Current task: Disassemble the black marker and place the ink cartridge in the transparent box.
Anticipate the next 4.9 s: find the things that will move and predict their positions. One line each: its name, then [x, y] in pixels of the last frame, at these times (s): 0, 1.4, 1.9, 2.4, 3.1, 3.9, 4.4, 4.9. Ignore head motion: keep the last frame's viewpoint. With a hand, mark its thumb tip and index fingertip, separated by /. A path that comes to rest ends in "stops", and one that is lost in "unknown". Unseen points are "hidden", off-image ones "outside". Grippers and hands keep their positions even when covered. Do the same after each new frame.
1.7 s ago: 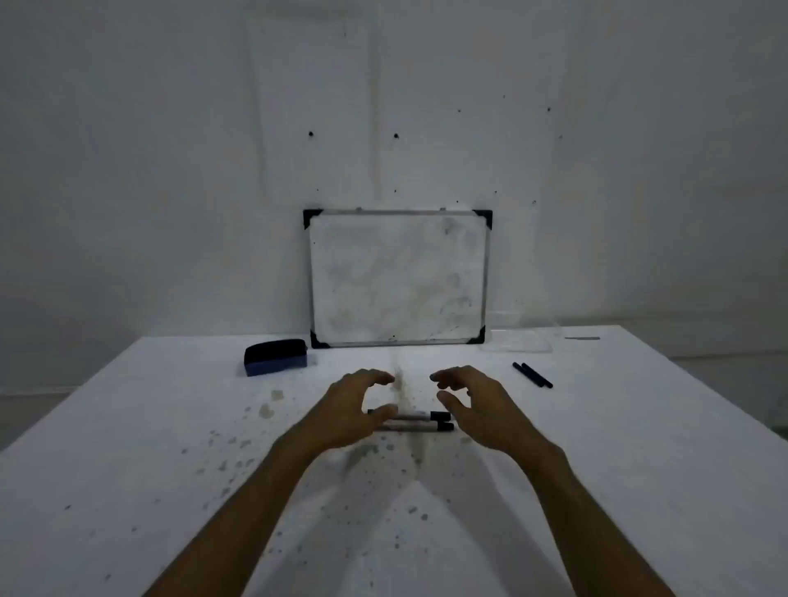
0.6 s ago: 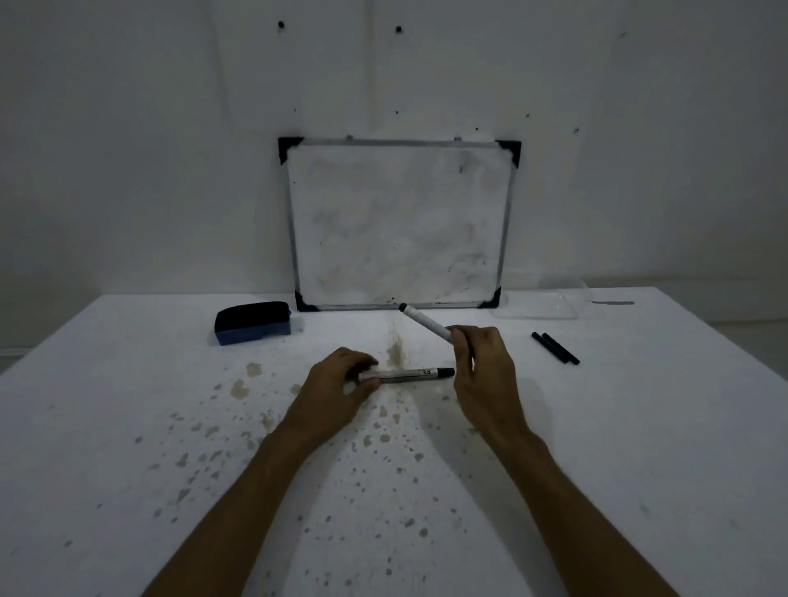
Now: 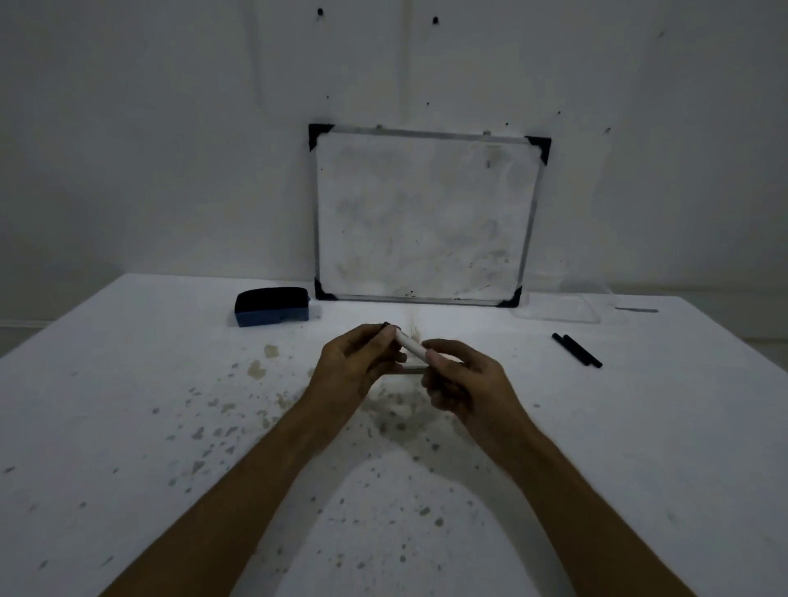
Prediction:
white marker casing with black cap: [417, 350] [468, 350] [461, 345] [513, 345] [477, 348] [425, 355] [458, 345] [486, 343]
small black end cap: [387, 325] hidden hidden [402, 358] [407, 385] hidden hidden hidden
black marker's original ink cartridge: hidden hidden hidden hidden hidden hidden [399, 385] [434, 366]
left hand: [388, 329]/[401, 331] [428, 368]/[425, 374] [433, 369]/[429, 383] [393, 345]/[401, 389] [416, 382]/[408, 371] [393, 357]/[433, 355] [406, 352]/[442, 357] [431, 363]/[448, 359]
right hand: [428, 353]/[420, 347] [448, 341]/[432, 369] [451, 337]/[433, 362] [489, 333]/[470, 350] [462, 335]/[447, 353] [394, 372]/[402, 373] [428, 351]/[433, 351] [466, 338]/[462, 350]

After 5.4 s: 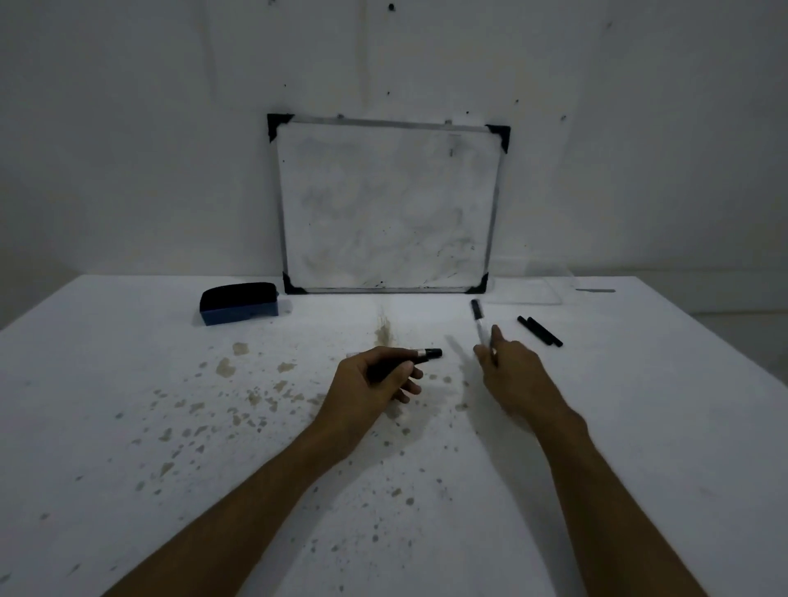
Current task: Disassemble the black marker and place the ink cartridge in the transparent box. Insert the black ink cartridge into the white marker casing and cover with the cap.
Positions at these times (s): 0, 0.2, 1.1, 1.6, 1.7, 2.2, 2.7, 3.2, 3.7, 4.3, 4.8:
white marker casing with black cap: [483, 330] [469, 353] [480, 372] [480, 372] [480, 372] [480, 372] [479, 362] [486, 367] [499, 350] [470, 334] [406, 346]
black marker's original ink cartridge: [385, 367] [408, 370] [552, 262] [525, 287] stops
black ink cartridge: [534, 331] [534, 331] [534, 331] [534, 331] [534, 331] [534, 331] [534, 331] [534, 331] [534, 331] [522, 304] [465, 329]
left hand: [403, 365]/[413, 354] [416, 374]/[419, 365] [550, 265]/[545, 259] [541, 277]/[534, 271] [548, 268]/[540, 265] [475, 371]/[489, 348] [466, 370]/[472, 332] [500, 367]/[497, 345] [507, 346]/[511, 338] [477, 325]/[483, 332] [421, 344]/[416, 326]
right hand: [480, 343]/[490, 335] [475, 357]/[482, 354] [585, 336]/[596, 322] [586, 334]/[595, 321] [588, 335]/[590, 323] [544, 337]/[538, 327] [501, 369]/[506, 369] [517, 349]/[508, 338] [558, 336]/[563, 328] [542, 323]/[536, 322] [485, 325]/[473, 326]

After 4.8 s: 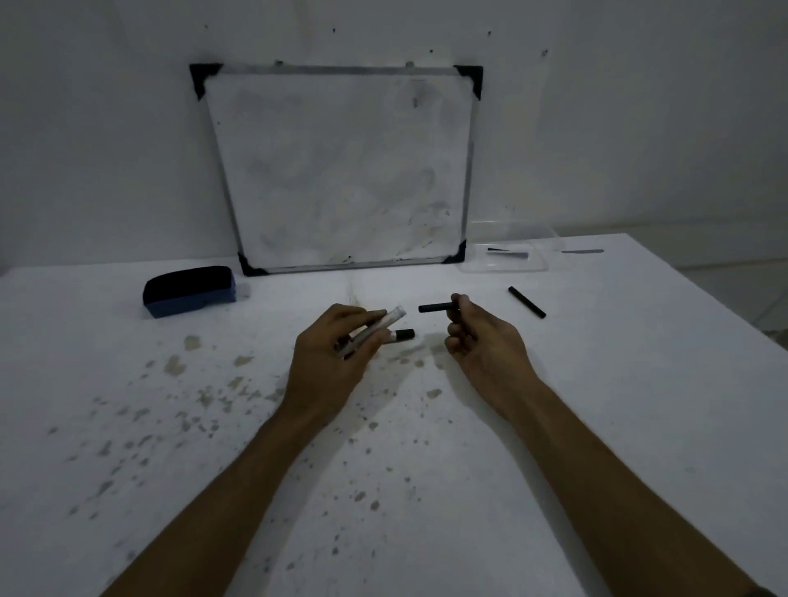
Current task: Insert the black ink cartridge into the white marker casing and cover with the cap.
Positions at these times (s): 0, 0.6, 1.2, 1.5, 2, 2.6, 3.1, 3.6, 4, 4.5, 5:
white marker casing with black cap: [371, 331] [386, 345] [317, 320] [284, 317] [385, 357] [384, 349] [370, 346] [353, 341] [342, 331] [278, 297] [262, 301]
small black end cap: [341, 371] [341, 371] [341, 371] [341, 369] [432, 314] [412, 326] [397, 321] [379, 291] [324, 273] [275, 252] [270, 263]
left hand: [386, 330]/[380, 309] [399, 345]/[396, 321] [321, 313]/[322, 301] [285, 311]/[289, 305] [393, 347]/[401, 334] [385, 344]/[391, 334] [364, 334]/[370, 370] [359, 314]/[376, 323] [325, 298]/[342, 300] [231, 335]/[218, 324] [239, 340]/[221, 328]
right hand: [458, 303]/[445, 304] [452, 306]/[446, 298] [373, 358]/[368, 337] [326, 370]/[336, 365] [433, 305]/[424, 300] [418, 320]/[408, 317] [407, 325]/[396, 311] [401, 311]/[405, 286] [347, 334]/[353, 326] [280, 300]/[294, 312] [261, 295]/[281, 300]

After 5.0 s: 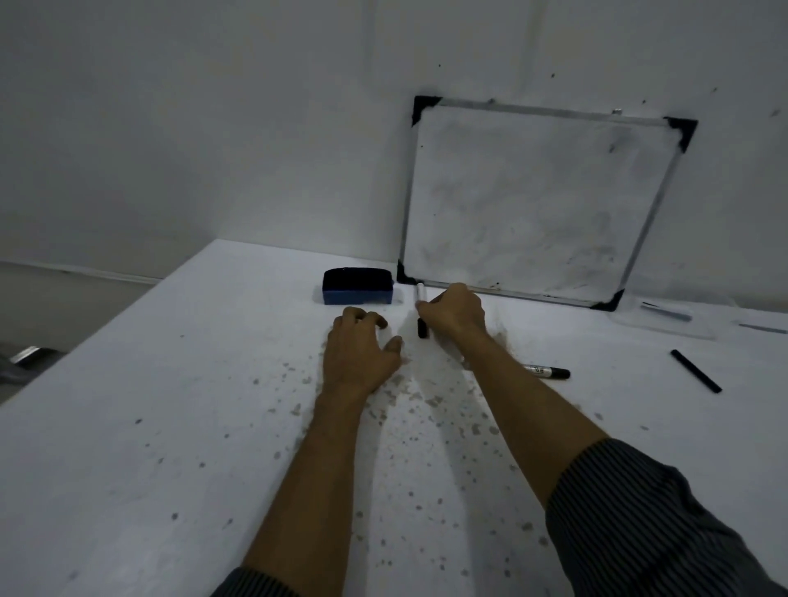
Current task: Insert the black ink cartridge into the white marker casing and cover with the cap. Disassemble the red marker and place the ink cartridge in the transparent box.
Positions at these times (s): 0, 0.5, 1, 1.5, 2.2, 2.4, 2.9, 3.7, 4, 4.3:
white marker casing with black cap: [421, 309] [438, 313] stops
transparent marker casing with red label: [537, 370] [537, 370] [558, 396] [629, 375] [637, 375] [650, 373] [653, 345] [603, 378] [596, 393] [598, 409]
left hand: [400, 340]/[382, 326] [477, 349]/[476, 334] [490, 370]/[491, 361] [531, 361]/[526, 350] [530, 367]/[523, 384] [530, 351]/[532, 397] [543, 352]/[548, 364] [542, 365]/[512, 361] [545, 383]/[537, 362] [557, 393]/[556, 380]
right hand: [419, 303]/[435, 312] [515, 380]/[518, 360] [536, 381]/[534, 368] [581, 345]/[555, 360] [565, 345]/[540, 372] [566, 344]/[547, 370] [557, 343]/[537, 347] [588, 345]/[574, 368] [565, 352]/[556, 383] [575, 351]/[568, 407]

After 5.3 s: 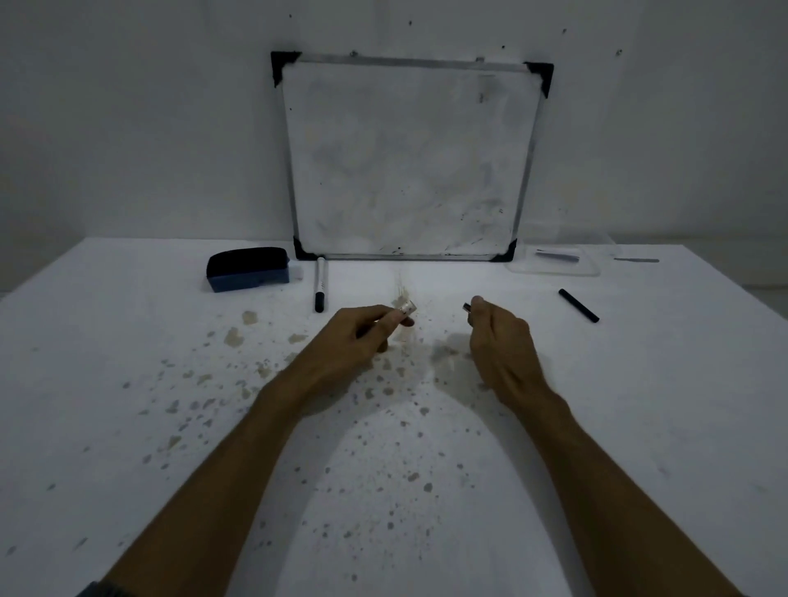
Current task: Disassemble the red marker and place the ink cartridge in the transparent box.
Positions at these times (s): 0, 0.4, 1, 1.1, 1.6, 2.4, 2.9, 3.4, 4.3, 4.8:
transparent marker casing with red label: [398, 314] [400, 313] [418, 289] [399, 295] [440, 319] [396, 303] [339, 283] [385, 318] [385, 338] [385, 338]
red marker's original dark ink cartridge: hidden hidden hidden hidden hidden [464, 313] [436, 298] [450, 299] [617, 273] [551, 245]
small black and clear end plug: [468, 308] [438, 337] stops
left hand: [396, 308]/[413, 320] [397, 314]/[399, 304] [410, 293]/[373, 284] [416, 295]/[413, 296] [466, 331]/[466, 330] [417, 300]/[424, 297] [353, 275]/[372, 289] [382, 326]/[374, 327] [547, 315]/[526, 290] [543, 318]/[523, 297]
right hand: [478, 297]/[466, 334] [438, 338]/[438, 326] [470, 292]/[460, 294] [453, 299]/[444, 299] [494, 297]/[445, 289] [464, 295]/[437, 292] [460, 309]/[452, 300] [469, 316]/[468, 304] [632, 280]/[623, 272] [567, 249]/[566, 242]

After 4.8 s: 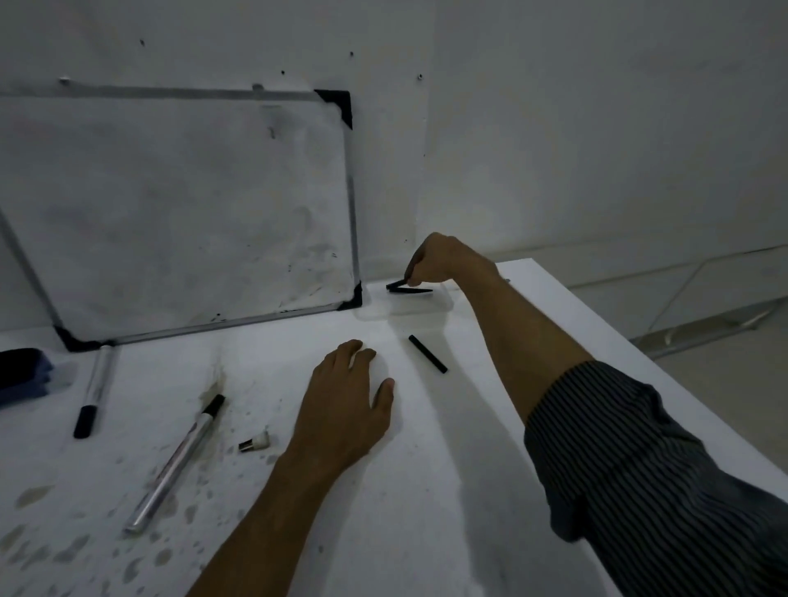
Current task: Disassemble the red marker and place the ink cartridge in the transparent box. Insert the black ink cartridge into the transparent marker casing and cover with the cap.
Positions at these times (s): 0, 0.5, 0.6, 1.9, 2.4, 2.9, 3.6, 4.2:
transparent marker casing with red label: [176, 463] [176, 463] [176, 463] [194, 428] [295, 433] [356, 434] [161, 412] [189, 423]
black ink cartridge: [427, 353] [427, 353] [427, 353] [427, 353] [426, 355] [425, 356] [264, 362] [275, 379]
left hand: [387, 380]/[368, 354] [389, 376]/[369, 349] [389, 378]/[370, 352] [152, 441]/[163, 407] [298, 398]/[321, 405] [355, 426]/[365, 457] [149, 426]/[158, 399] [170, 434]/[186, 399]
right hand: [413, 288]/[414, 278] [398, 271]/[396, 271] [398, 280]/[393, 281] [193, 456]/[200, 429] [373, 387]/[373, 379] [437, 369]/[442, 366] [271, 376]/[271, 369] [284, 380]/[285, 375]

